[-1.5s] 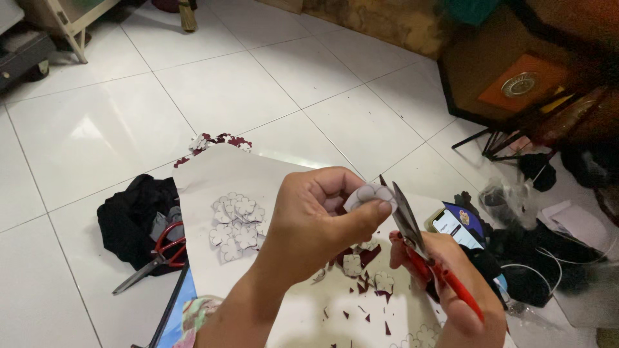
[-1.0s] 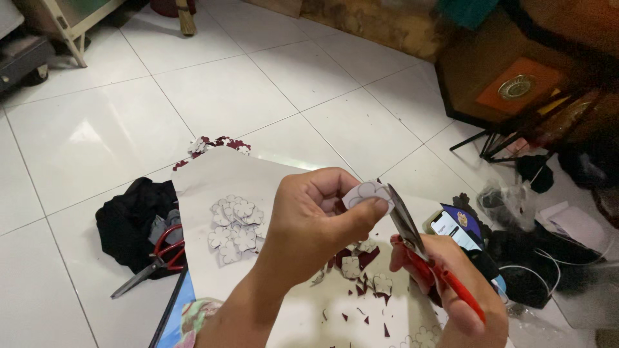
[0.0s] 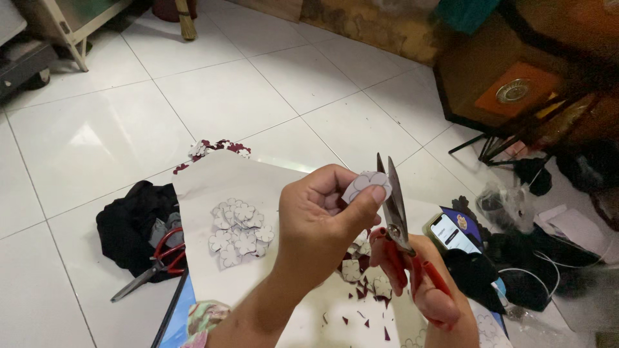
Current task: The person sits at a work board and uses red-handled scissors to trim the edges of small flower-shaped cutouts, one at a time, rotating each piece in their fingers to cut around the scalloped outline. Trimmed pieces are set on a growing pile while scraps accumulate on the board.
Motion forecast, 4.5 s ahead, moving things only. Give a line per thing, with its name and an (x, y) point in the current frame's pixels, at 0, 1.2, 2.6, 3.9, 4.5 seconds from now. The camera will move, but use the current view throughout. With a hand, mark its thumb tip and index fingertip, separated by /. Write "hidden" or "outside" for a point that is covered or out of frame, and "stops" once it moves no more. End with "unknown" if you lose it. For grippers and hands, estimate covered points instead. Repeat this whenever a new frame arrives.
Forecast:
red-handled scissors: (401, 243) (445, 234) (407, 250) (407, 250) (404, 243)
white flower cutout: (368, 186) (389, 216) (348, 171) (359, 177) (366, 181)
left hand: (376, 191)/(373, 197) (402, 228)/(396, 223) (358, 183)/(356, 163) (365, 179)/(362, 173) (371, 181)/(367, 176)
right hand: (446, 276)/(380, 236) (415, 256)/(402, 234) (415, 274)/(393, 258) (431, 272)/(384, 258) (423, 261)/(376, 245)

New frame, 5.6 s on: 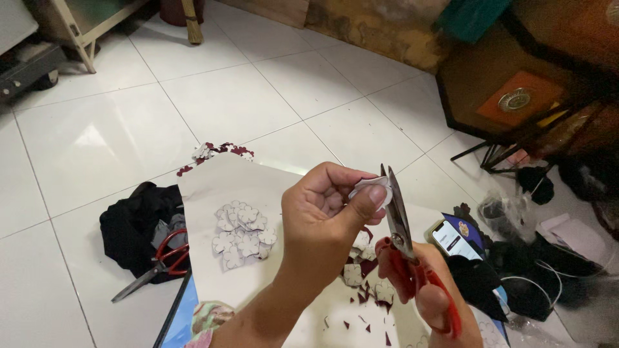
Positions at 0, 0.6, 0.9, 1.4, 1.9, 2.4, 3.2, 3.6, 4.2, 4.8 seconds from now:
red-handled scissors: (405, 248) (416, 249) (429, 255) (417, 256) (416, 259) (417, 256) (413, 254) (405, 248) stops
white flower cutout: (372, 190) (366, 186) (359, 182) (351, 177) (356, 179) (358, 181) (356, 180) (371, 190) (374, 190) (379, 196)
left hand: (377, 188)/(372, 184) (374, 189)/(374, 180) (366, 191)/(376, 180) (358, 186)/(366, 166) (366, 193)/(369, 160) (365, 193)/(369, 162) (365, 183)/(367, 166) (379, 190)/(373, 157) (379, 193)/(371, 165) (386, 200)/(376, 165)
right hand: (453, 290)/(389, 252) (437, 260)/(395, 257) (440, 270)/(403, 242) (429, 289)/(397, 254) (426, 281)/(398, 259) (440, 284)/(409, 276) (438, 281)/(397, 267) (435, 275)/(377, 249) (438, 290)/(383, 242) (451, 292)/(385, 234)

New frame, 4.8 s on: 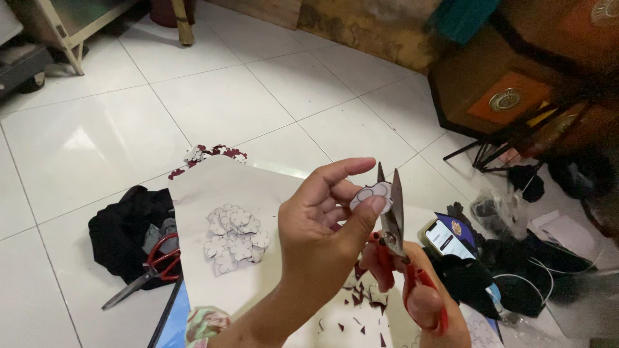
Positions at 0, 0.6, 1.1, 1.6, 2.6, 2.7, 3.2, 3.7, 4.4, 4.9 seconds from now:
red-handled scissors: (395, 246) (396, 247) (396, 247) (403, 244) (441, 235) (446, 211) (467, 224) (466, 220) (508, 262) (528, 239)
white flower cutout: (371, 197) (374, 198) (375, 201) (373, 200) (361, 186) (374, 183) (407, 219) (362, 207) outside hidden
left hand: (378, 201)/(368, 166) (379, 203)/(368, 162) (382, 205)/(369, 161) (381, 206)/(368, 154) (370, 194)/(365, 155) (376, 186)/(372, 168) (409, 228)/(398, 218) (356, 208)/(357, 200) outside (354, 253)/(356, 221)
right hand: (444, 293)/(379, 235) (440, 283)/(368, 247) (457, 300)/(364, 255) (413, 243)/(382, 251) (498, 271)/(397, 249) (477, 257)/(402, 230) (420, 241)/(417, 233) (441, 237)/(427, 235) (517, 243)/(478, 236) (512, 252)/(470, 247)

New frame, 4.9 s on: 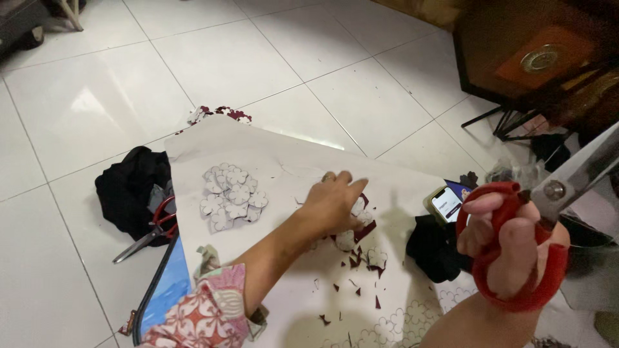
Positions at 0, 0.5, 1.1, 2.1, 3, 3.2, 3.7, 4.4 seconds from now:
red-handled scissors: (544, 205) (525, 198) (548, 215) (501, 201) (440, 206) (427, 208) (425, 211) (421, 209)
white flower cutout: hidden hidden hidden (409, 191) (407, 163) (404, 159) (402, 162) (399, 160)
left hand: (357, 219)/(361, 186) (353, 200)/(354, 204) (360, 221)/(366, 214) (409, 190)/(415, 181) (412, 176)/(411, 165) (407, 173)/(407, 167) (409, 174)/(408, 172) (406, 169)/(409, 168)
right hand: (523, 218)/(477, 213) (492, 211)/(468, 208) (512, 210)/(487, 216) (459, 216)/(449, 204) (449, 204)/(415, 194) (449, 236)/(415, 200) (439, 259)/(410, 205) (439, 244)/(403, 195)

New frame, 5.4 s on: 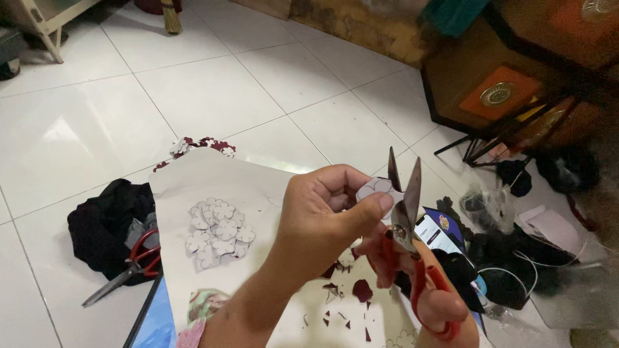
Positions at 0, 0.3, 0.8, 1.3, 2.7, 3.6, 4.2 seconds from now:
red-handled scissors: (403, 240) (403, 238) (459, 223) (468, 223) (462, 220) (470, 231) (511, 261)
white flower cutout: (378, 192) (377, 192) (386, 222) (399, 230) (388, 221) (390, 235) (341, 231)
left hand: (384, 198)/(382, 201) (383, 198)/(379, 199) (390, 229)/(389, 221) (381, 211)/(398, 203) (403, 236)/(406, 223) (396, 249)/(412, 236) (335, 242)/(329, 223)
right hand: (469, 300)/(378, 235) (478, 299)/(371, 241) (419, 244)/(406, 220) (421, 237)/(416, 238) (414, 233)/(407, 232) (418, 247)/(412, 243) (484, 239)/(469, 237)

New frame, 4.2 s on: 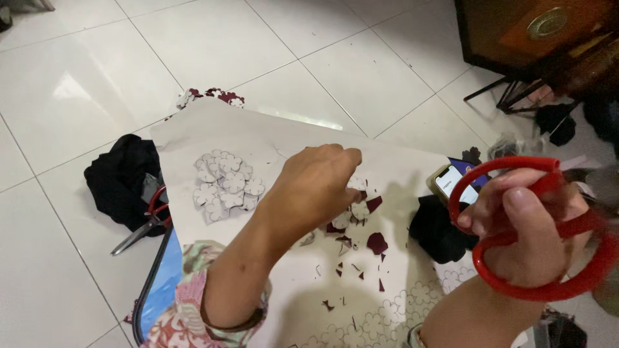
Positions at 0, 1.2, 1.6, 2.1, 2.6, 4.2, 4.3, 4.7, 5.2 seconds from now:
red-handled scissors: (551, 215) (555, 195) (489, 187) (498, 184) (502, 184) (569, 211) (572, 203) (570, 208) (552, 187)
white flower cutout: hidden hidden (421, 173) (426, 181) (422, 188) hidden (300, 322) hidden hidden
left hand: (350, 195)/(343, 175) (338, 206)/(334, 204) (433, 184)/(424, 170) (415, 178)/(424, 167) (416, 188)/(429, 172) unknown
right hand: (520, 190)/(502, 188) (494, 188)/(479, 191) (428, 204)/(424, 192) (441, 202)/(430, 193) (443, 193)/(436, 195) (522, 198)/(497, 195) (519, 194)/(497, 191) (512, 201)/(497, 196) (482, 194)/(473, 195)

